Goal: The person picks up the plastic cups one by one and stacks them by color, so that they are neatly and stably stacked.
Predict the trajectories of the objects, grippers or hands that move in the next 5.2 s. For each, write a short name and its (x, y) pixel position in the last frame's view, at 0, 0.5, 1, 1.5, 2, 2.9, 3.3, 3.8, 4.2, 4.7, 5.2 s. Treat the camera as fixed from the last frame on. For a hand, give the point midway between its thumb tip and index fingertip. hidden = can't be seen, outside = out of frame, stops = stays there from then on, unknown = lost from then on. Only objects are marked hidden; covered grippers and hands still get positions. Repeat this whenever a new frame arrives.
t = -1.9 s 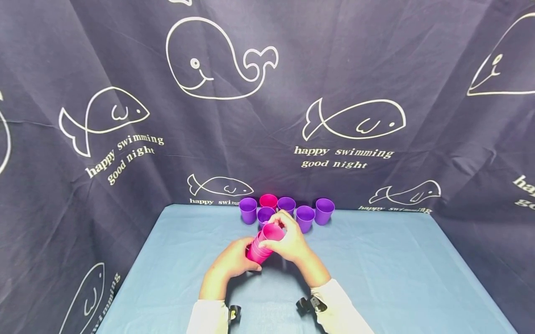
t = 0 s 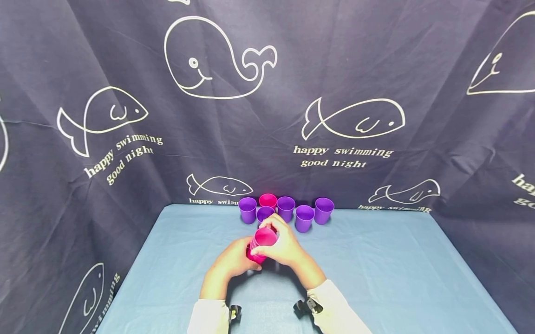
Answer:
pink plastic cup: (263, 241) (262, 242) (259, 243) (255, 244) stops
right hand: (261, 242) (258, 244) (253, 247) (253, 245) (265, 224) (271, 201) stops

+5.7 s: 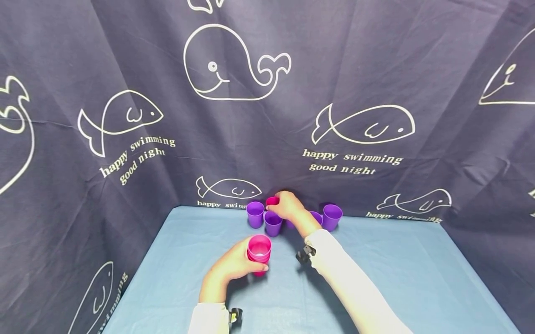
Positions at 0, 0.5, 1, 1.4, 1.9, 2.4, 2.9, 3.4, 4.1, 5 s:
pink plastic cup: (273, 202) (274, 200) (277, 198) (283, 196) (283, 198) (284, 209) (283, 216) (283, 219) (281, 227) (274, 236)
right hand: (276, 204) (277, 198) (280, 195) (291, 189) (295, 191) (293, 202) (288, 212) (286, 215) (283, 223) (273, 234)

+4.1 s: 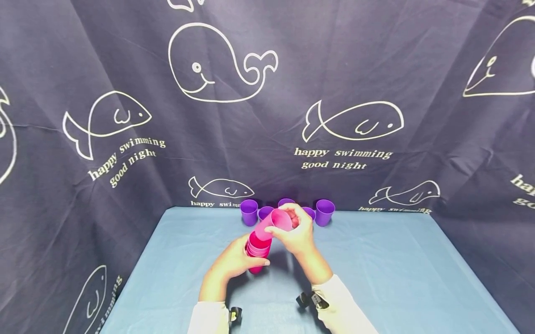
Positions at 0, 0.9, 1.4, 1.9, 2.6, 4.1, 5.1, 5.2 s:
stack of pink plastic cups: (257, 257) (256, 257) (256, 258) (256, 259) (251, 260) (239, 252) (247, 250) (247, 250)
pink plastic cup: (274, 224) (267, 233) (264, 235) (261, 237) (250, 240) (234, 237) stops
left hand: (272, 254) (272, 255) (272, 255) (272, 255) (265, 252) (244, 240) (283, 234) (287, 235)
right hand: (276, 220) (267, 231) (262, 235) (259, 238) (250, 243) (299, 214) (305, 216) (305, 216)

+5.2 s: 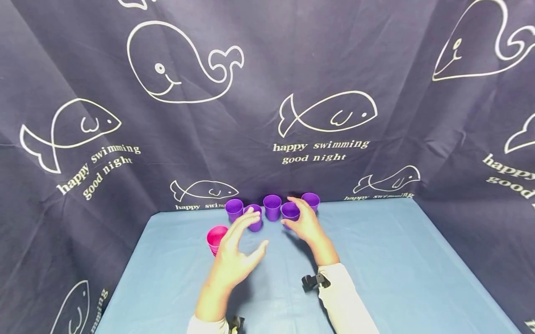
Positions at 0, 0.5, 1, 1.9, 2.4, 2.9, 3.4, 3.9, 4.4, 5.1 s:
purple plastic cup: (290, 213) (289, 215) (287, 220) (283, 227) (278, 231) (272, 236) (270, 239) (269, 244) (268, 246) (269, 249)
left hand: (268, 233) (279, 234) (280, 237) (280, 241) (278, 242) (276, 240) (274, 240) (275, 241) (275, 245) (277, 248)
right hand: (290, 210) (291, 212) (287, 221) (284, 232) (278, 235) (274, 242) (272, 243) (297, 213) (311, 211) (320, 204)

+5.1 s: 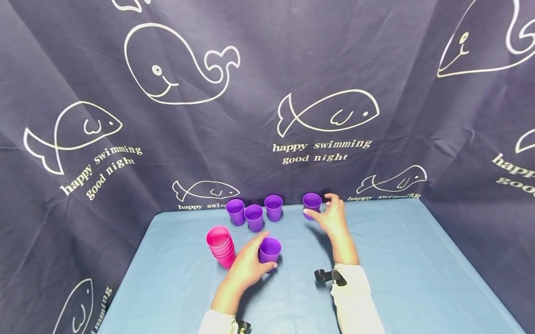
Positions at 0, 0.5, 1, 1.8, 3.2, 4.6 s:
purple plastic cup: (312, 205) (312, 204) (308, 206) (304, 211) (293, 213) (280, 226)
right hand: (321, 204) (318, 205) (315, 205) (307, 209) (295, 211) (283, 220)

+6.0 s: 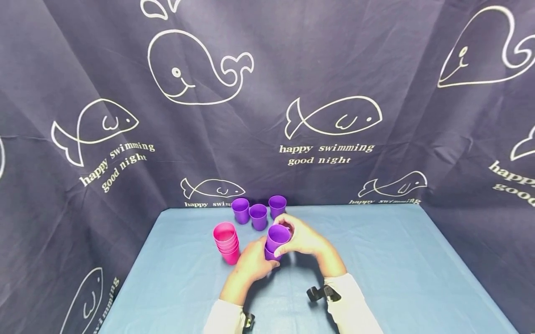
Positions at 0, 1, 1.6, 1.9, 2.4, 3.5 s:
purple plastic cup: (278, 238) (274, 244) (273, 246) (272, 246) stops
right hand: (280, 241) (277, 248) (275, 248) (275, 249) (272, 254) (270, 219)

